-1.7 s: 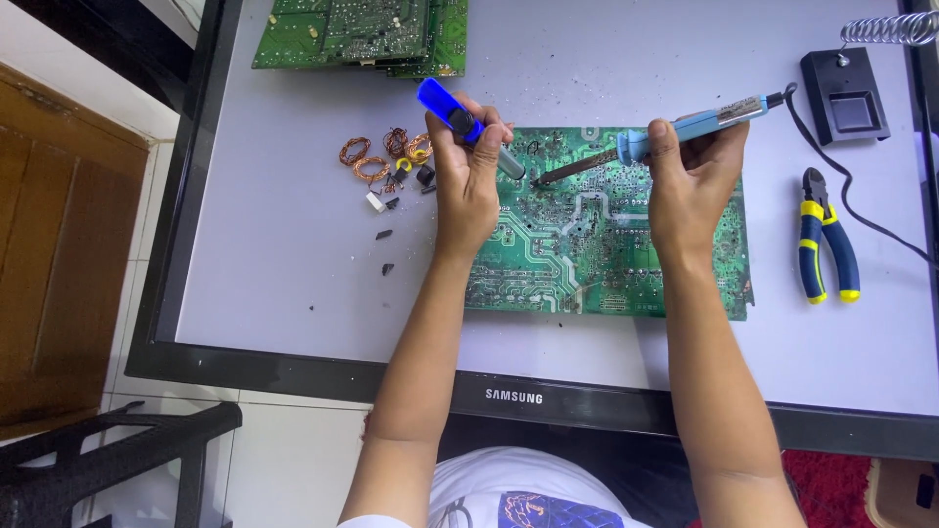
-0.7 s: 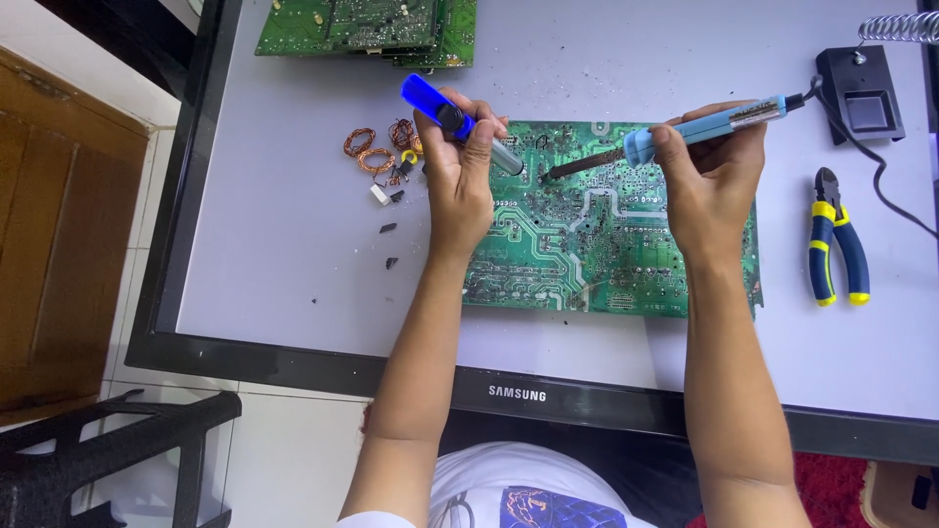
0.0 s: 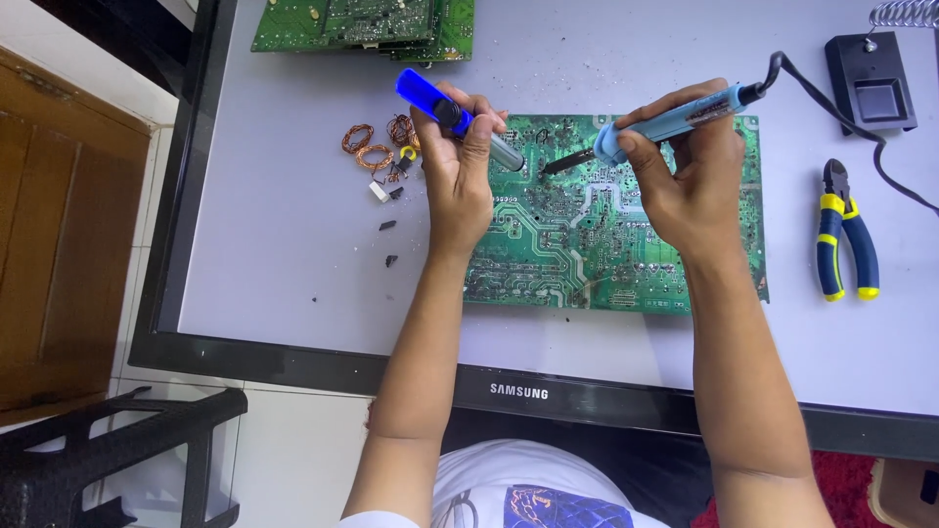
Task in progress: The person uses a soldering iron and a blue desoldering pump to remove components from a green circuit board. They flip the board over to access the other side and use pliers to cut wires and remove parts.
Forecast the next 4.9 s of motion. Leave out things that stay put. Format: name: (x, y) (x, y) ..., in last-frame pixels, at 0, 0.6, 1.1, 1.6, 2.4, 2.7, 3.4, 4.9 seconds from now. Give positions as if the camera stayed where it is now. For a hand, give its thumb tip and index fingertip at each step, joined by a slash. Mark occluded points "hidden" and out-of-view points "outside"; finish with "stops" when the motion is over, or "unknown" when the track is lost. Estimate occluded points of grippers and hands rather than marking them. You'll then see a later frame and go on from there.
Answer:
light blue soldering iron: (628, 138) (618, 129) (634, 132) (639, 133) (703, 125) (667, 131) (663, 131) (664, 138)
blue and silver desoldering pump: (462, 122) (470, 122) (489, 122) (491, 121) (501, 125) (478, 129) (488, 167) (496, 140)
left hand: (483, 119)/(469, 103) (491, 119)/(478, 103) (511, 121)/(501, 105) (512, 119)/(502, 106) (521, 130)/(521, 114) (497, 124)/(492, 108) (469, 148)/(507, 196) (497, 130)/(528, 142)
right hand: (620, 129)/(648, 111) (609, 115)/(639, 100) (637, 115)/(668, 101) (640, 119)/(671, 107) (733, 101)/(766, 101) (692, 107)/(718, 108) (687, 105)/(707, 110) (680, 137)/(710, 113)

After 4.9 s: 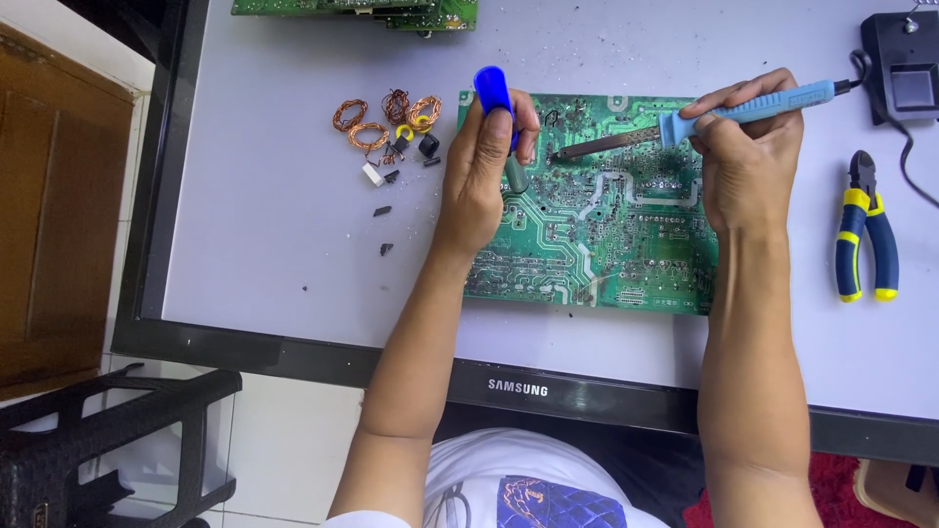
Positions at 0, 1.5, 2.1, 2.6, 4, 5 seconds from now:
light blue soldering iron: (684, 126) (616, 31) (614, 35) (632, 50) (632, 81) (667, 165)
left hand: (505, 118)/(538, 131) (496, 117)/(528, 133) (499, 118)/(529, 130) (493, 118)/(523, 133) (486, 117)/(520, 132) (484, 116)/(515, 130)
right hand: (701, 125)/(737, 100) outside outside (635, 22)/outside (623, 54)/(666, 31) (689, 159)/(735, 151)

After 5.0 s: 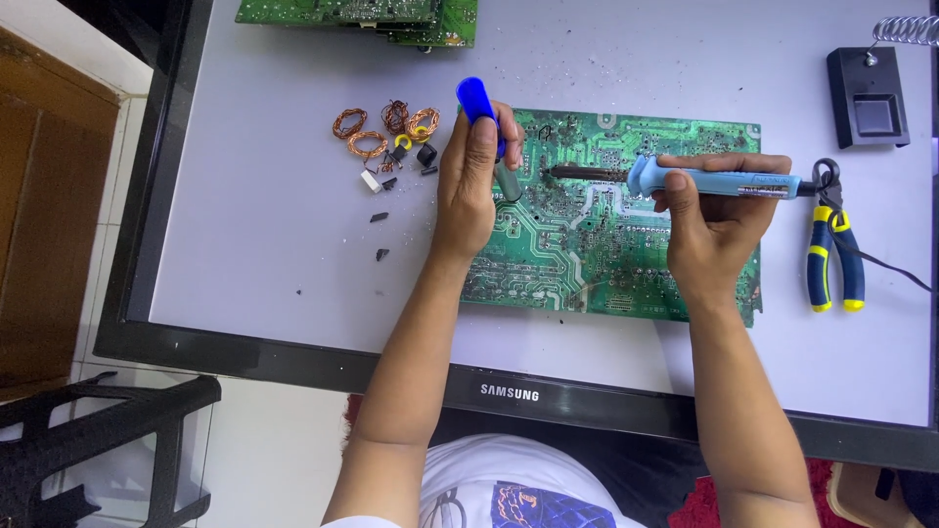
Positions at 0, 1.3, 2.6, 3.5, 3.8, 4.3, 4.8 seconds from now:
light blue soldering iron: (656, 177) (653, 161) (661, 154) (684, 150) (694, 152) (672, 147) (669, 147)
blue and silver desoldering pump: (489, 138) (482, 135) (466, 124) (496, 121) (537, 131) (485, 137) (481, 165)
left hand: (488, 125)/(516, 140) (475, 120)/(512, 132) (488, 118)/(476, 106) (519, 119)/(513, 107) (561, 138)/(557, 120) (508, 130)/(501, 116) (421, 165)/(503, 188)
right hand: (676, 172)/(718, 166) (667, 147)/(715, 145) (681, 135)/(726, 135) (717, 128)/(745, 137) (731, 128)/(758, 139) (709, 124)/(719, 129) (689, 126)/(715, 127)

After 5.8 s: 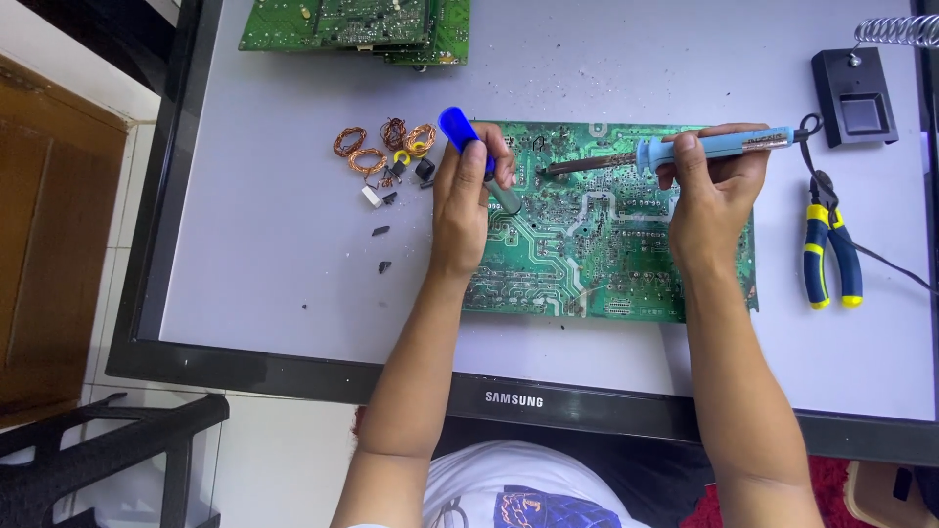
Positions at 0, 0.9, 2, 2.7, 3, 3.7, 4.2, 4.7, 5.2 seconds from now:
blue and silver desoldering pump: (478, 160) (471, 158) (452, 152) (437, 194) stops
left hand: (480, 147)/(507, 157) (480, 147)/(493, 150) (460, 139)/(465, 131) (412, 162)/(414, 159) (414, 162)/(414, 155) stops
right hand: (686, 135)/(712, 139) (685, 135)/(700, 137) (678, 138)/(693, 139) (687, 137)/(698, 141) stops

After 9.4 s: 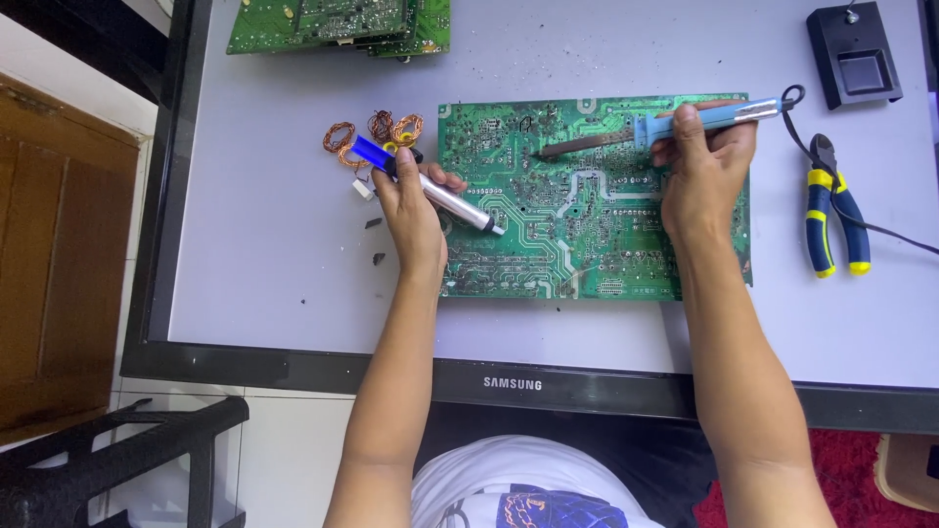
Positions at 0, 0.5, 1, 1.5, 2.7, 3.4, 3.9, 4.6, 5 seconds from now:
light blue soldering iron: (656, 129) (654, 126) (646, 129) (634, 132) (644, 125) (611, 131) (608, 137) (600, 134) (598, 132)
right hand: (684, 102)/(696, 106) (686, 101)/(698, 105) (678, 103)/(689, 107) (662, 107)/(676, 109) (675, 105)/(695, 109) (631, 111)/(662, 109) (629, 120)/(658, 116) (603, 125)/(634, 107) (597, 123)/(628, 105)

